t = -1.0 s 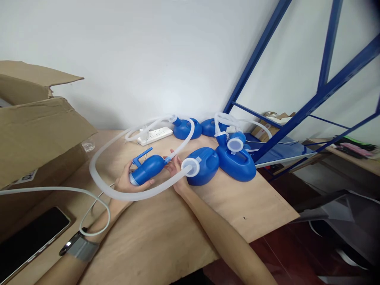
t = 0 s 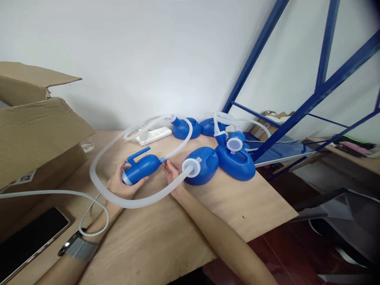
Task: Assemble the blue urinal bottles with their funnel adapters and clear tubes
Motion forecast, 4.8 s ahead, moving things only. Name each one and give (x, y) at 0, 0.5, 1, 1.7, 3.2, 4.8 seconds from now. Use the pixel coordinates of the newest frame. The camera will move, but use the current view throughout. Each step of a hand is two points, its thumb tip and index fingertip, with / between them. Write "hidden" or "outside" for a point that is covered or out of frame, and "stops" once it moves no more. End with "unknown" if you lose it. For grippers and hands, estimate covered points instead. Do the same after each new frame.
blue funnel adapter with handle: (142, 169) (143, 169) (144, 169) (146, 171) (158, 173) (159, 154)
clear corrugated tube: (93, 173) (92, 173) (92, 173) (92, 179) (89, 174) (83, 184)
left hand: (143, 174)/(126, 160) (145, 174)/(127, 160) (145, 175)/(128, 160) (143, 176)/(135, 163) (148, 183)/(142, 161) (154, 167)/(143, 149)
right hand: (167, 160)/(168, 160) (168, 158)/(166, 160) (166, 161)/(166, 163) (162, 164)/(167, 164) (171, 160)/(171, 155) (184, 172)/(193, 156)

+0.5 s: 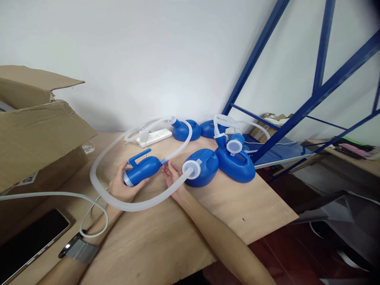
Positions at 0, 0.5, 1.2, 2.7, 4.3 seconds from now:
blue funnel adapter with handle: (143, 170) (144, 171) (147, 173) (159, 175) (159, 156)
clear corrugated tube: (93, 174) (93, 174) (93, 180) (90, 175) (84, 186)
left hand: (145, 176)/(128, 161) (145, 176)/(129, 162) (144, 177)/(135, 165) (149, 185)/(143, 162) (155, 169)/(144, 151)
right hand: (168, 160)/(167, 162) (166, 162)/(166, 164) (163, 165)/(167, 166) (171, 161)/(171, 156) (184, 174)/(193, 157)

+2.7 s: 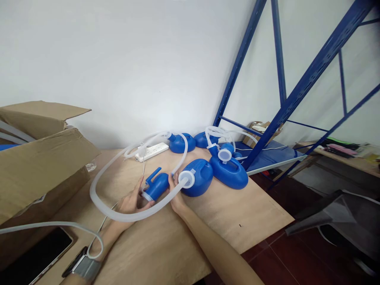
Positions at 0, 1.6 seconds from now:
blue funnel adapter with handle: (157, 187) (156, 168)
clear corrugated tube: (93, 192) (90, 200)
left hand: (147, 198)/(141, 176) (153, 181)/(142, 165)
right hand: (168, 173)/(168, 169) (180, 184)/(187, 168)

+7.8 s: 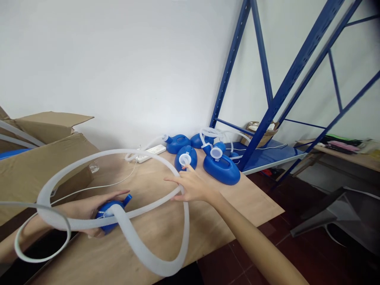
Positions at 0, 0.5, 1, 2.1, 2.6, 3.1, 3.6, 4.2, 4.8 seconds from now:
blue funnel adapter with handle: hidden (143, 215) (151, 211) (184, 223) (245, 214) (242, 169) (199, 137) (175, 149) (178, 154)
blue urinal bottle: (186, 158) (186, 158) (186, 158) (186, 158) (186, 158) (177, 170) (178, 172) (179, 176) (179, 176)
clear corrugated tube: (101, 154) (85, 152) (97, 155) (120, 167) (153, 149) (157, 154) (173, 155) (169, 197) (172, 220)
right hand: (172, 199)/(165, 179) (163, 186)/(161, 177) (164, 193)/(163, 176) (155, 230)/(172, 192) (226, 208)/(230, 188) (247, 162)/(238, 161) (196, 131)/(198, 127) (171, 148)/(174, 139) (175, 154)/(175, 143)

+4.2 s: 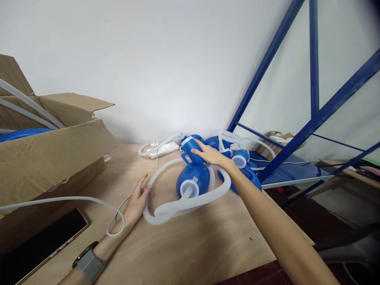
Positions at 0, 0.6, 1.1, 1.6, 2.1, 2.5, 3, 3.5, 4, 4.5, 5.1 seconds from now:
blue funnel adapter with handle: (193, 150) (196, 156) (198, 159) (207, 164) (204, 163) (201, 158) (199, 144) (204, 140) stops
blue urinal bottle: (194, 180) (194, 180) (204, 191) (201, 192) (197, 189) (194, 178) (194, 162) (199, 156) stops
clear corrugated tube: (184, 204) (189, 234) (197, 237) (200, 235) (199, 222) (178, 214) (168, 165) (171, 164) (167, 142) stops
blue urinal bottle: (246, 178) (246, 178) (246, 178) (246, 178) (246, 178) (246, 178) (246, 178) (246, 178) (237, 183) (198, 216) (166, 217)
blue funnel adapter with handle: (240, 158) (240, 158) (240, 158) (240, 158) (240, 158) (240, 158) (240, 158) (240, 158) (239, 160) (217, 177) (185, 175)
clear corrugated tube: (232, 138) (232, 138) (232, 138) (232, 138) (232, 138) (232, 138) (232, 138) (232, 138) (234, 139) (284, 194) (252, 185)
translucent cap with strap: (239, 162) (239, 162) (239, 162) (239, 162) (239, 162) (239, 162) (239, 162) (239, 162) (236, 163) (202, 169) (169, 167)
left hand: (154, 184)/(149, 176) (167, 183)/(181, 173) (186, 184)/(197, 181) (186, 185)/(194, 187) (179, 177)/(187, 178) (165, 169)/(162, 168) (155, 172)/(155, 170) (164, 178)/(165, 173) (164, 178)/(165, 173) (164, 182)/(166, 177) (146, 187)/(152, 188)
right hand: (190, 149)/(192, 139) (193, 156)/(193, 143) (195, 163)/(190, 146) (207, 173)/(196, 153) (257, 135)/(247, 130) (189, 227)/(191, 196) (178, 180)/(183, 168) (176, 174)/(180, 161) (235, 178)/(249, 169) (195, 220)/(197, 199) (185, 210)/(179, 211)

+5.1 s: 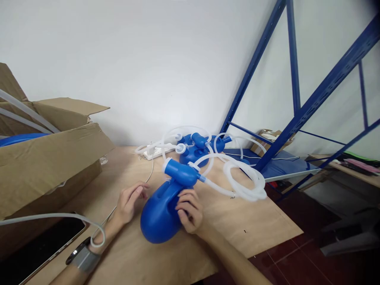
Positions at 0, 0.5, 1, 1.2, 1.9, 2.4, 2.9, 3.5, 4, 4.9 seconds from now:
blue urinal bottle: (164, 213) (172, 217) (172, 217) (172, 217) (172, 217) (172, 217) (172, 217) (187, 219) (188, 220) (182, 232)
blue funnel adapter with handle: (182, 173) (177, 171) (181, 172) (179, 172) (187, 173) (189, 176) (192, 172) (196, 174) (156, 163) (172, 174)
clear corrugated tube: (244, 179) (222, 158) (222, 158) (222, 158) (222, 158) (222, 158) (222, 158) (222, 158) (215, 165) (224, 154)
translucent cap with strap: (166, 165) (161, 169) (150, 181) (145, 187) (152, 189) (159, 190) stops
white rim ring: hidden hidden (167, 169) (163, 171) (171, 172) (167, 173) (147, 181) (150, 182) hidden hidden
left hand: (144, 186)/(150, 188) (170, 174)/(167, 159) (155, 177)/(152, 174) (149, 182)/(145, 180) (174, 181)/(169, 183) (169, 179)/(157, 183) (150, 186)/(147, 194) (189, 175)/(183, 165) (150, 156)/(142, 151) (159, 171)/(153, 164)
right hand: (182, 206)/(177, 207) (184, 173)/(187, 163) (189, 171)/(188, 166) (185, 172)/(186, 166) (190, 171)/(189, 166) (194, 173)/(191, 167) (192, 175)/(192, 163) (185, 185)/(189, 161) (185, 187)/(190, 162) (219, 169)/(211, 161)

